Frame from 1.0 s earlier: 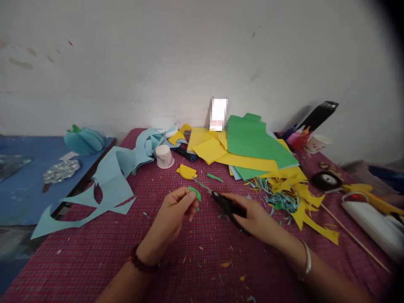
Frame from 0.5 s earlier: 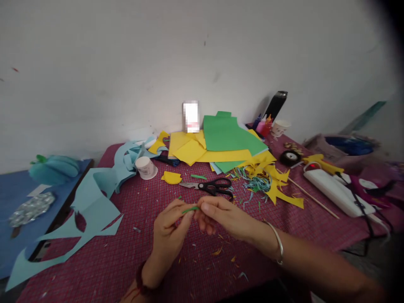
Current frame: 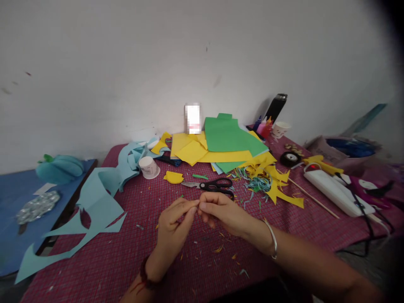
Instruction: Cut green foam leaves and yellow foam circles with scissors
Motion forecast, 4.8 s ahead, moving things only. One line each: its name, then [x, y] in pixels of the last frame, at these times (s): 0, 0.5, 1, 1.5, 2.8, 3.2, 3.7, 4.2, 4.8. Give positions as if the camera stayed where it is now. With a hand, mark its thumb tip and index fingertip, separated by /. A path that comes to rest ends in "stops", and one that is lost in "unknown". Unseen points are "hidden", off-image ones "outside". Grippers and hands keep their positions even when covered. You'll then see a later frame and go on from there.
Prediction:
small green foam leaf: [202, 226] [209, 242] [203, 242] [206, 208] [206, 204] [205, 203] [206, 204] [208, 207] [205, 208]
left hand: [194, 210]/[204, 206] [190, 205]/[189, 205] [193, 206]/[193, 210] [210, 214]/[211, 218] [209, 211]/[209, 219] [208, 211]/[209, 219] [205, 210]/[206, 218] [203, 211]/[204, 211] [206, 213]/[202, 219]
right hand: [198, 207]/[202, 215] [214, 235]/[211, 234] [207, 239]/[202, 242] [209, 203]/[204, 205] [205, 202]/[202, 203] [205, 202]/[199, 203] [205, 204]/[207, 206] [207, 199]/[210, 207] [206, 203]/[207, 204]

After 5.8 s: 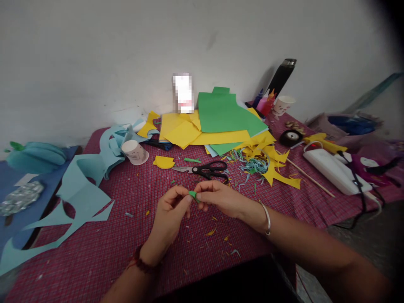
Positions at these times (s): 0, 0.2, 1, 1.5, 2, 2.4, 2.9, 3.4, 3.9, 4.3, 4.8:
black-handled scissors: [202, 170] [202, 170] [202, 170] [200, 170] [203, 172] [211, 160] [211, 166] [210, 177] [204, 192] stops
small green foam leaf: [193, 195] [193, 197] [191, 194] [178, 189] [184, 187] [178, 188] [177, 184] [177, 180] [172, 182] [171, 182] [174, 184]
left hand: [191, 196]/[190, 198] [193, 198]/[191, 195] [191, 195]/[185, 184] [183, 189]/[181, 190] [183, 188]/[181, 186] [174, 184]/[176, 187] [177, 189]/[186, 190] [179, 180]/[172, 172] [172, 179]/[171, 185] [171, 178]/[171, 187] [172, 181]/[170, 190]
right hand: [194, 198]/[196, 200] [193, 198]/[196, 201] [194, 197]/[201, 203] [206, 179]/[200, 176] [216, 173]/[205, 166] [213, 171]/[211, 157] [217, 178]/[210, 166] [213, 191]/[200, 171] [208, 204]/[194, 190] [206, 207]/[194, 192] [208, 203]/[195, 192]

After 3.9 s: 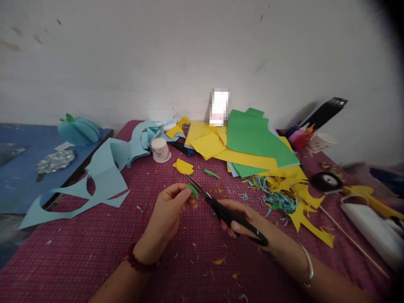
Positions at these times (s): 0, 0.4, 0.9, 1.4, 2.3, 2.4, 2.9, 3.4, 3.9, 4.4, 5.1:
black-handled scissors: [223, 213] [217, 215] [216, 217] [212, 218] [209, 218] [209, 219] [208, 219] [221, 201] [239, 205] [233, 191] [233, 191]
small green foam leaf: [193, 191] [192, 191] [193, 193] [192, 195] [191, 195] [191, 195] [192, 195] [177, 195] [179, 179] [178, 177] [171, 175]
left hand: [195, 188]/[192, 193] [193, 187]/[190, 195] [193, 189]/[188, 198] [191, 191]/[187, 199] [191, 193]/[186, 197] [192, 193]/[186, 198] [192, 193]/[187, 198] [184, 188]/[178, 192] [182, 180]/[179, 180] [184, 181]/[180, 179] [179, 180]/[175, 185]
right hand: [230, 229]/[212, 206] [225, 231]/[211, 208] [227, 227]/[211, 209] [223, 230]/[209, 210] [222, 228]/[209, 209] [221, 229]/[208, 210] [219, 230]/[207, 211] [228, 212]/[216, 191] [229, 205]/[221, 198] [247, 165]/[241, 158] [234, 147]/[240, 141]

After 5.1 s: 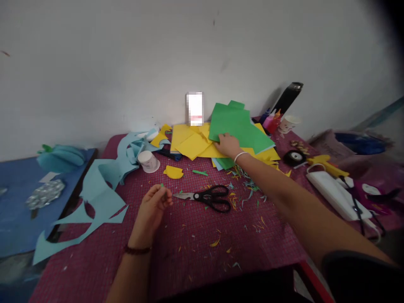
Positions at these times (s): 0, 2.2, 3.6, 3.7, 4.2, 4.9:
small green foam leaf: [162, 186] hidden [213, 226] [214, 225] [214, 224] [211, 223]
large green foam sheet: [235, 127] [241, 138] stops
light blue foam sheet with cutouts: [103, 199] [215, 286] [227, 247] stops
left hand: [169, 188]/[168, 193] [198, 255]/[195, 266] [212, 225]/[211, 223] [213, 226]/[211, 223] [212, 222]/[211, 222] [214, 226]/[212, 221]
right hand: [216, 144]/[220, 137] [225, 268]/[231, 267] [217, 225]/[214, 228] stops

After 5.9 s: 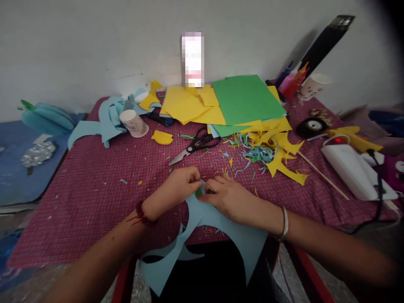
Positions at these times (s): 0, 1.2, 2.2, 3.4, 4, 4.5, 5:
black-handled scissors: [194, 146] [194, 146] [194, 146] [195, 147] [205, 168] [199, 175] [197, 175]
small green foam leaf: [199, 193] [191, 182] [188, 178] [161, 157] [157, 157] stops
left hand: [196, 182]/[197, 184] [192, 183]/[191, 183] [191, 182]/[193, 177] [167, 159]/[160, 159] [160, 156]/[156, 160] stops
right hand: [208, 202]/[199, 200] [196, 184]/[195, 185] [193, 180]/[195, 182] [205, 142]/[192, 139] [204, 187]/[192, 167] [201, 188]/[193, 175] [193, 189]/[187, 177]

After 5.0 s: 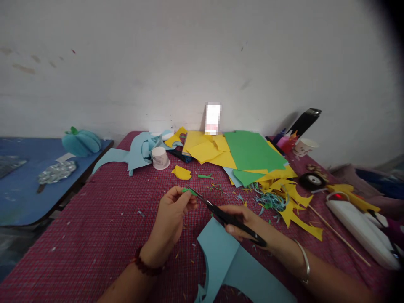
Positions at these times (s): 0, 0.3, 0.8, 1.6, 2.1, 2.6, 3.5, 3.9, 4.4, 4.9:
left hand: [195, 191]/[188, 196] [194, 191]/[188, 197] [194, 191]/[188, 196] [196, 191]/[190, 196] [196, 192]/[190, 195] [198, 195]/[191, 195] [192, 197]/[192, 196] [189, 190]/[188, 188] [195, 192]/[189, 190] [195, 191]/[192, 188]
right hand: [225, 231]/[211, 216] [226, 230]/[212, 215] [226, 230]/[212, 218] [225, 229]/[214, 218] [225, 226]/[214, 215] [233, 227]/[217, 213] [229, 229]/[219, 220] [230, 226]/[219, 218] [228, 228]/[216, 217] [227, 229]/[216, 221]

